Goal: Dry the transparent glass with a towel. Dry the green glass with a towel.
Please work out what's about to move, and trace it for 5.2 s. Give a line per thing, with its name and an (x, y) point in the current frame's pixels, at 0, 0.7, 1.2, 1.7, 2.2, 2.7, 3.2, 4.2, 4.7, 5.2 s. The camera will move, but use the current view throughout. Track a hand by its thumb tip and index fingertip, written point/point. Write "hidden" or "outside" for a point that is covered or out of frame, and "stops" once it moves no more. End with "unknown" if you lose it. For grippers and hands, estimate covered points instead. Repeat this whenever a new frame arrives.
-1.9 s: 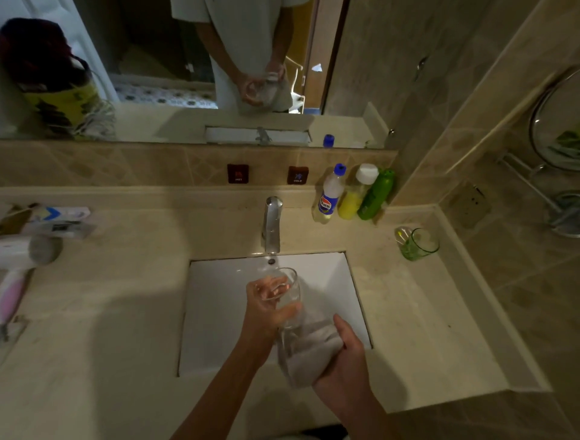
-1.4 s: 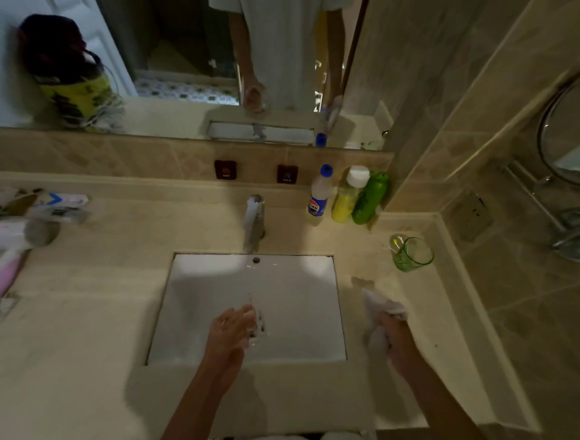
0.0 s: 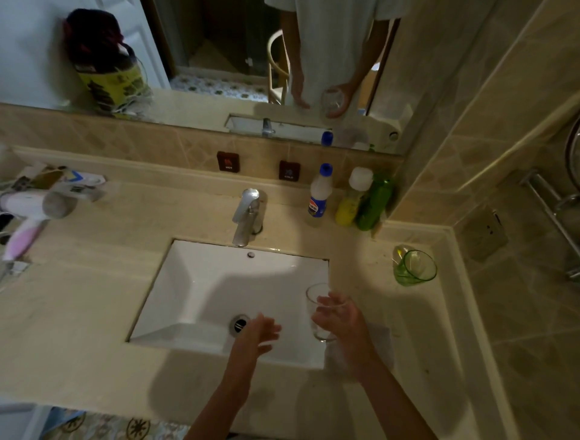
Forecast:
clear drinking glass: (324, 312) (369, 272) (368, 257) stops
green drinking glass: (415, 268) (415, 268) (415, 268) (415, 268) (415, 268) (424, 264) (390, 321) (223, 321) (213, 321) (225, 306)
small gray towel: (364, 351) (364, 351) (364, 351) (364, 351) (364, 351) (364, 351) (364, 351) (364, 351) (364, 343) (307, 314)
left hand: (258, 316)/(277, 325) (249, 358)/(244, 367) (249, 354)/(246, 367) (249, 353)/(246, 366) (249, 355)/(246, 367) (250, 359)/(245, 369) (245, 362)/(245, 374) (235, 326)/(235, 310) (223, 325)/(226, 312) (229, 313)/(236, 303)
right hand: (310, 321)/(325, 298) (349, 284)/(369, 266) (352, 271)/(370, 251) (352, 275)/(371, 252) (398, 290)/(419, 289) (402, 267)/(431, 262) (370, 336)/(398, 314) (306, 326)/(308, 323) (330, 326)/(344, 324) (323, 337)/(314, 303)

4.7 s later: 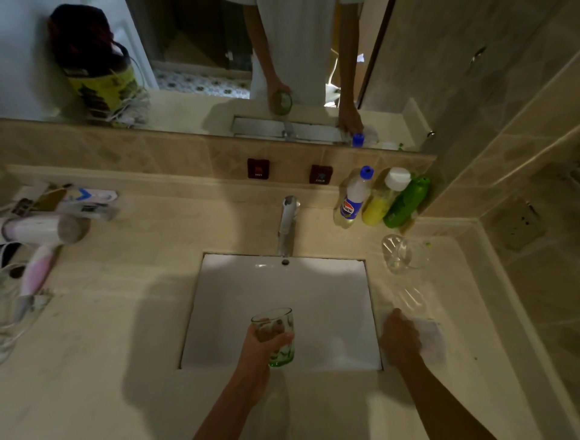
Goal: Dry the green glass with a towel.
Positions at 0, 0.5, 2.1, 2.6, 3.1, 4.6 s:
green drinking glass: (275, 337) (289, 323) (270, 319) (265, 324) (276, 329) (279, 331)
small gray towel: (419, 340) (376, 322) (284, 313) (280, 310) (300, 315) (295, 313)
left hand: (295, 342)/(284, 326) (309, 331)/(300, 317) (285, 296)/(275, 303) (271, 292)/(270, 291) (286, 310)/(305, 310) (289, 305)/(301, 307)
right hand: (382, 327)/(394, 323) (400, 343)/(385, 310) (284, 321)/(301, 292) (282, 304)/(289, 277) (301, 283)/(290, 283) (293, 302)/(306, 280)

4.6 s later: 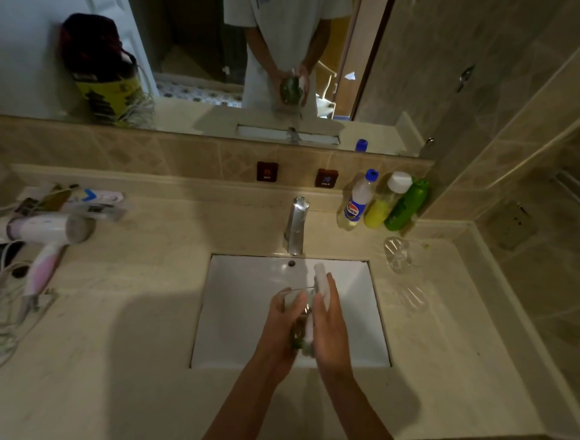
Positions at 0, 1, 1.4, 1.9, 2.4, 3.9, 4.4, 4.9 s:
green drinking glass: (302, 318) (306, 310) (301, 306) (307, 314) (310, 331) (319, 319) stops
small gray towel: (318, 299) (330, 307) (313, 312) (333, 303) (331, 339) (335, 336) (330, 337) (335, 343)
left hand: (311, 293)/(319, 297) (303, 288)/(319, 302) (304, 279)/(307, 293) (310, 278)/(340, 294) (339, 295)/(335, 311) (312, 303)/(320, 311) (316, 319)/(313, 304) (321, 332)/(316, 310)
right hand: (316, 290)/(324, 271) (330, 290)/(333, 266) (310, 322)/(328, 291) (334, 270)/(328, 272) (305, 371)/(307, 342) (311, 351)/(311, 325) (309, 345)/(306, 322) (315, 353)/(310, 326)

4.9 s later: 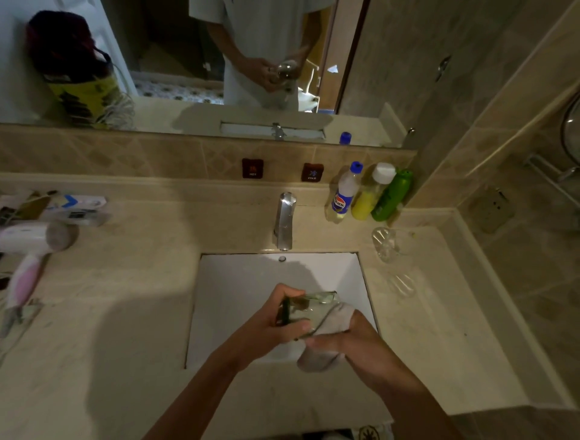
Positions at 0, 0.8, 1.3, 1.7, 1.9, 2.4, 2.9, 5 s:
green drinking glass: (308, 313) (306, 324) (305, 330) (302, 327) (304, 327) (289, 352) (290, 311) (304, 289)
small gray towel: (326, 333) (319, 332) (317, 338) (320, 332) (322, 340) (319, 347) (326, 317) (332, 332)
left hand: (312, 323)/(307, 303) (296, 296)/(313, 330) (296, 304)/(294, 322) (290, 294)/(309, 331) (306, 324)/(299, 317) (315, 321)/(318, 312) (306, 288)/(308, 300) (315, 291)/(287, 270)
right hand: (307, 344)/(301, 318) (299, 367)/(293, 337) (295, 365)/(288, 336) (297, 365)/(291, 331) (303, 362)/(295, 330) (311, 370)/(281, 339) (294, 333)/(301, 289) (344, 296)/(324, 300)

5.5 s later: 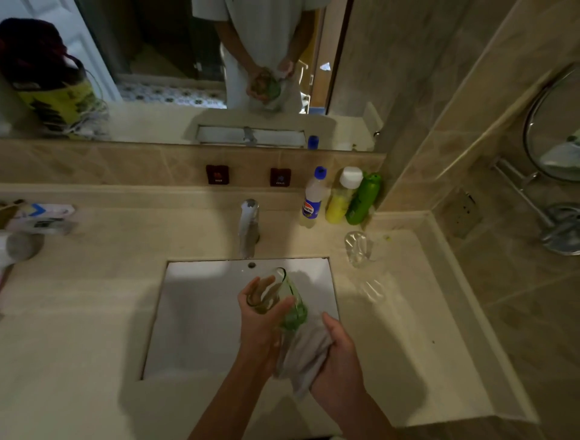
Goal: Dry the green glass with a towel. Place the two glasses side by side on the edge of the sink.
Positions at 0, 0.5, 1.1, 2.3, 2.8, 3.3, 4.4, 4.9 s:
green drinking glass: (280, 299) (316, 311) (337, 319) (402, 303) (422, 266) (413, 252) stops
small gray towel: (306, 354) (375, 325) (379, 315) (379, 328) stops
left hand: (292, 300)/(264, 280) (316, 296)/(298, 295) (340, 307)/(334, 304) (311, 329)/(317, 335) (297, 363)/(291, 370) (295, 362)/(289, 371) (296, 359)/(296, 375) (345, 309)/(343, 300)
right hand: (323, 313)/(286, 315) (393, 306)/(380, 304) (371, 339)/(357, 314) (392, 315)/(396, 292) (409, 278)/(424, 261) (401, 266)/(415, 250) (408, 267)/(415, 258) (412, 294)/(422, 282)

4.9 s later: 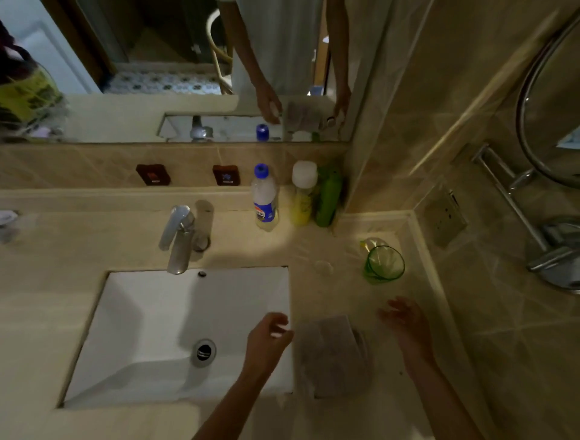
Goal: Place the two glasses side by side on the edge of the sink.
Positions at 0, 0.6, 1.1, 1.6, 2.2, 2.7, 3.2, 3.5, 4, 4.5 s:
clear drinking glass: (322, 259) (328, 261) (322, 251) (251, 298) outside outside outside outside outside (12, 235)
green drinking glass: (383, 264) (385, 265) (386, 256) (377, 285) (178, 403) outside outside outside (55, 226) (78, 231)
left hand: (289, 333)/(288, 323) (342, 289)/(310, 252) (337, 270)/(312, 246) (277, 320)/(250, 290) outside outside outside outside outside/(6, 233) (24, 251)/(19, 228)
right hand: (376, 316)/(391, 301) (364, 283)/(394, 264) (365, 271)/(387, 254) (356, 312)/(377, 275) outside/(200, 358) outside outside outside/(38, 248) (21, 248)/(80, 221) (53, 253)/(96, 225)

